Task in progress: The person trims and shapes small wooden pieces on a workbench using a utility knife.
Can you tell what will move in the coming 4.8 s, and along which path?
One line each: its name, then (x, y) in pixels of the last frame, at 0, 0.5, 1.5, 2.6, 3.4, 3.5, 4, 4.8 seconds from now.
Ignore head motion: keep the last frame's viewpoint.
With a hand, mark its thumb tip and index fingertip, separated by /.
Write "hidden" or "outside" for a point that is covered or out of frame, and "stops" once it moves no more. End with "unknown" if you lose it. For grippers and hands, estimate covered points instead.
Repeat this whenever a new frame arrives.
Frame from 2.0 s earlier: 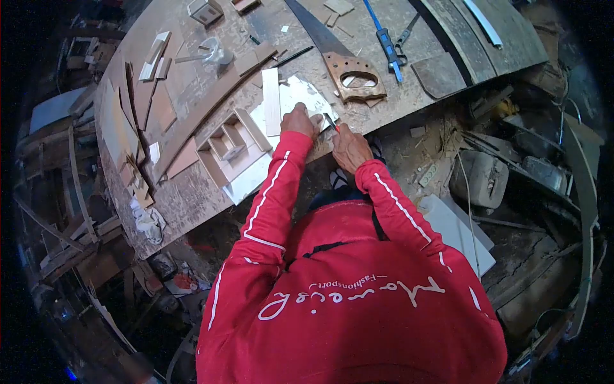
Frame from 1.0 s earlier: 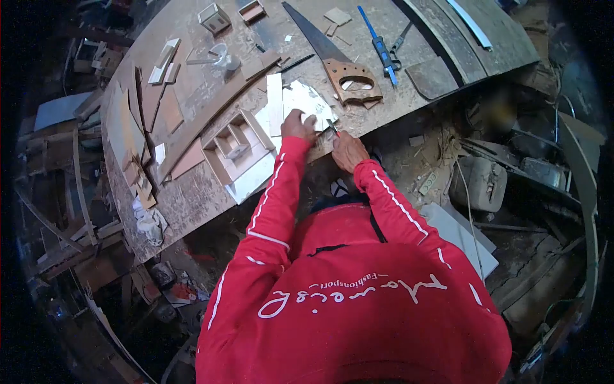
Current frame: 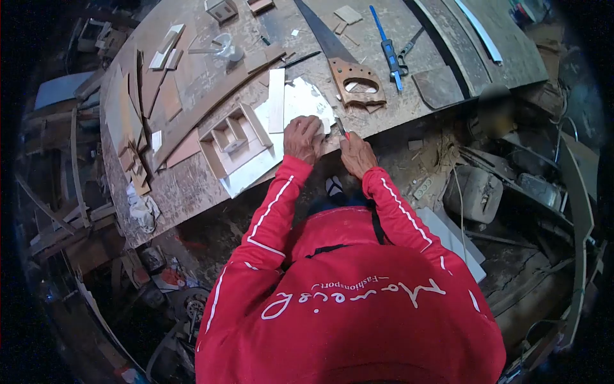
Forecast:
small wooden piece: (319, 129) (319, 131) (323, 122) (324, 121) (324, 120) (323, 118) (329, 116) (329, 116)
left hand: (320, 135)/(321, 123) (319, 130)/(305, 115) (322, 121)/(311, 117) (323, 121)/(311, 114) (325, 118)/(313, 115) (325, 119)/(314, 114) (331, 116)/(314, 111) (329, 115)/(314, 109)

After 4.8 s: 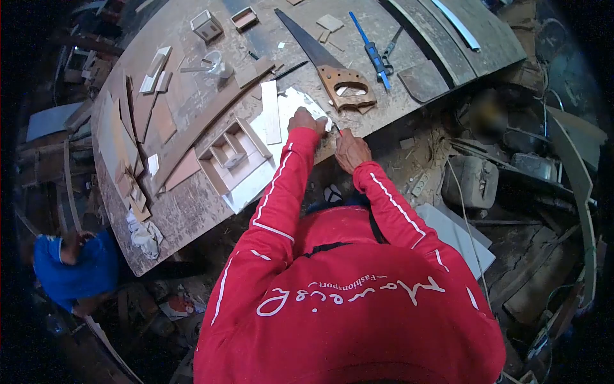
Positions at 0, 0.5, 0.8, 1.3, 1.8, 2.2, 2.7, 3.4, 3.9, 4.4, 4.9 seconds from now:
left hand: (324, 121)/(308, 116) (324, 130)/(306, 119) (327, 132)/(325, 120) (322, 132)/(324, 122) (323, 128)/(327, 118) (324, 124)/(325, 118) (321, 118)/(315, 118) (321, 118)/(313, 120) (320, 120)/(307, 122) (323, 122)/(322, 122) (325, 137)/(324, 126)

